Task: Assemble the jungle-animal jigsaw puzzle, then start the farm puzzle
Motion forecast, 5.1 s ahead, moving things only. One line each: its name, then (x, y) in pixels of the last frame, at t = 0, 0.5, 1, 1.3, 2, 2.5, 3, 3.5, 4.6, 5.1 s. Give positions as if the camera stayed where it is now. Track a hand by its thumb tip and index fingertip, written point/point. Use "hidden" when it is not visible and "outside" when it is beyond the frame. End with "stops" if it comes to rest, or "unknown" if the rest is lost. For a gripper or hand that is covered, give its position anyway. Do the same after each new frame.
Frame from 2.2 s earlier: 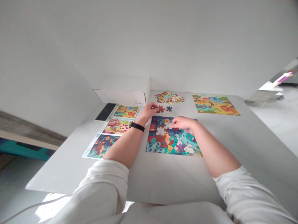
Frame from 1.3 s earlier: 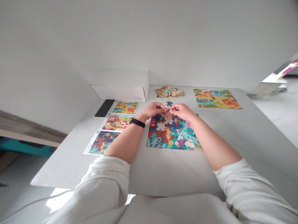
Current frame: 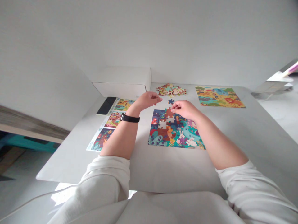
brown jigsaw piece: (169, 113) (164, 118) (162, 125) stops
left hand: (163, 100)/(159, 104) (162, 116)/(160, 115) (160, 122)/(159, 120) (161, 121)/(159, 118) (157, 122)/(156, 118) (159, 125)/(157, 119) (161, 122)/(157, 118) (164, 121)/(157, 117) (158, 116)/(158, 113) (169, 110)/(170, 105)
right hand: (170, 111)/(172, 111) (166, 116)/(166, 116) (164, 124)/(165, 123) stops

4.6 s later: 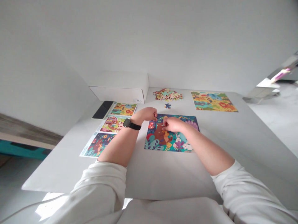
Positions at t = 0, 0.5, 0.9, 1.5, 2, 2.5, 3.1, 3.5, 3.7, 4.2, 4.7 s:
dark blue jigsaw piece: (168, 106) (168, 106) (168, 106) (161, 109) (160, 107) (163, 100) (171, 110) (170, 114) (171, 114) (170, 116) (168, 117)
left hand: (155, 120)/(155, 118) (166, 114)/(167, 109) (163, 112)/(165, 112) (157, 111)/(159, 109) (156, 110)/(159, 103) (162, 104)/(161, 101) (168, 111)/(167, 111) (166, 111)/(167, 108) (166, 107)/(166, 110) (166, 114)/(166, 114) (164, 117)/(166, 117)
right hand: (163, 130)/(164, 127) (162, 129)/(163, 126) (162, 128)/(164, 126) (162, 127)/(163, 126) (162, 127)/(164, 126) (167, 109)/(168, 110) (171, 110)/(170, 107) (172, 117)/(171, 114) (172, 117)/(172, 114) (173, 118)/(171, 114) (170, 120)/(169, 118)

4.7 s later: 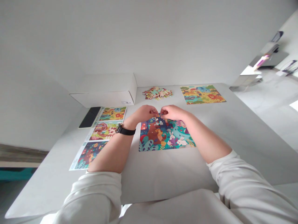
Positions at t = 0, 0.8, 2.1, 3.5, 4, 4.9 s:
dark blue jigsaw piece: (159, 116) (158, 121) (158, 122) (162, 125) stops
left hand: (155, 116)/(158, 116) (152, 118)/(156, 118) (156, 121)/(154, 118) (155, 119)/(155, 116) (158, 123)/(158, 115) (159, 123)/(158, 115)
right hand: (162, 118)/(161, 116) (161, 122)/(161, 119) (161, 122)/(161, 118) (160, 121)/(161, 116) (168, 122)/(170, 113) (177, 123)/(176, 115)

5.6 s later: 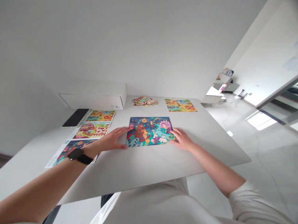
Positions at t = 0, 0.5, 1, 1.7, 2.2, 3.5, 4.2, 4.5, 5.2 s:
dark blue jungle-animal puzzle: (150, 131) (171, 128) (187, 124) (187, 122) (187, 120) (190, 120) stops
pile of farm puzzle pieces: (145, 101) (145, 101) (145, 101) (145, 101) (145, 101) (145, 101) (143, 104) (144, 104) (144, 112)
left hand: (127, 147)/(132, 129) (153, 142)/(154, 129) (173, 135)/(173, 126) (176, 133)/(174, 124) (176, 131)/(175, 123) (136, 106)/(137, 104) (142, 98)/(143, 97) (143, 100)/(144, 98) (144, 111)/(145, 108)
right hand: (171, 141)/(170, 132) (191, 141)/(189, 133) (206, 134)/(204, 130) (206, 130)/(204, 126) (206, 128)/(204, 124) (154, 112)/(152, 105) (145, 102)/(145, 100) (144, 103)/(145, 100) (146, 113)/(145, 109)

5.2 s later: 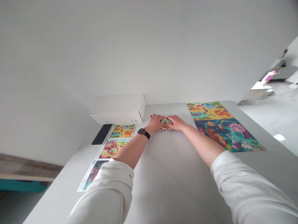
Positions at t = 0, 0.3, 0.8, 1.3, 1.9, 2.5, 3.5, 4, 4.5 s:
pile of farm puzzle pieces: (164, 123) (164, 129) (163, 129) (166, 129) (169, 126) (169, 127) stops
pale green jigsaw piece: hidden hidden hidden hidden hidden hidden (175, 134) (174, 141) (171, 144)
left hand: (165, 122)/(165, 117) (162, 122)/(162, 118) (161, 129)/(160, 120) (164, 137)/(162, 123) (165, 131)/(163, 121) (163, 136)/(162, 126) (160, 130)/(157, 123) (176, 150)/(171, 139) (171, 149)/(166, 148)
right hand: (167, 124)/(165, 119) (168, 131)/(166, 124) (167, 138)/(165, 124) (177, 130)/(172, 124) (181, 117)/(178, 115) (186, 130)/(184, 124) (174, 136)/(171, 133) (175, 143)/(177, 145) (174, 147)/(175, 149)

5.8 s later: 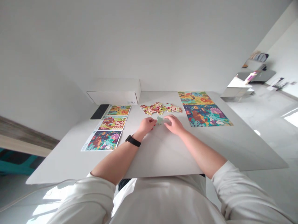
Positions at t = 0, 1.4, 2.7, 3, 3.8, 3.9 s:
pale green and yellow jigsaw piece: (168, 105) (168, 105) (167, 103) (166, 106) (158, 117) (158, 117)
left hand: (156, 121)/(154, 125) (161, 130)/(162, 123) (152, 118)/(154, 117) (152, 117)/(154, 116) (155, 117)/(153, 120) (155, 116)/(153, 120)
right hand: (165, 124)/(162, 119) (165, 125)/(162, 121) (168, 101)/(169, 102) (167, 105)/(170, 106) (164, 116)/(162, 116) (163, 117)/(162, 117)

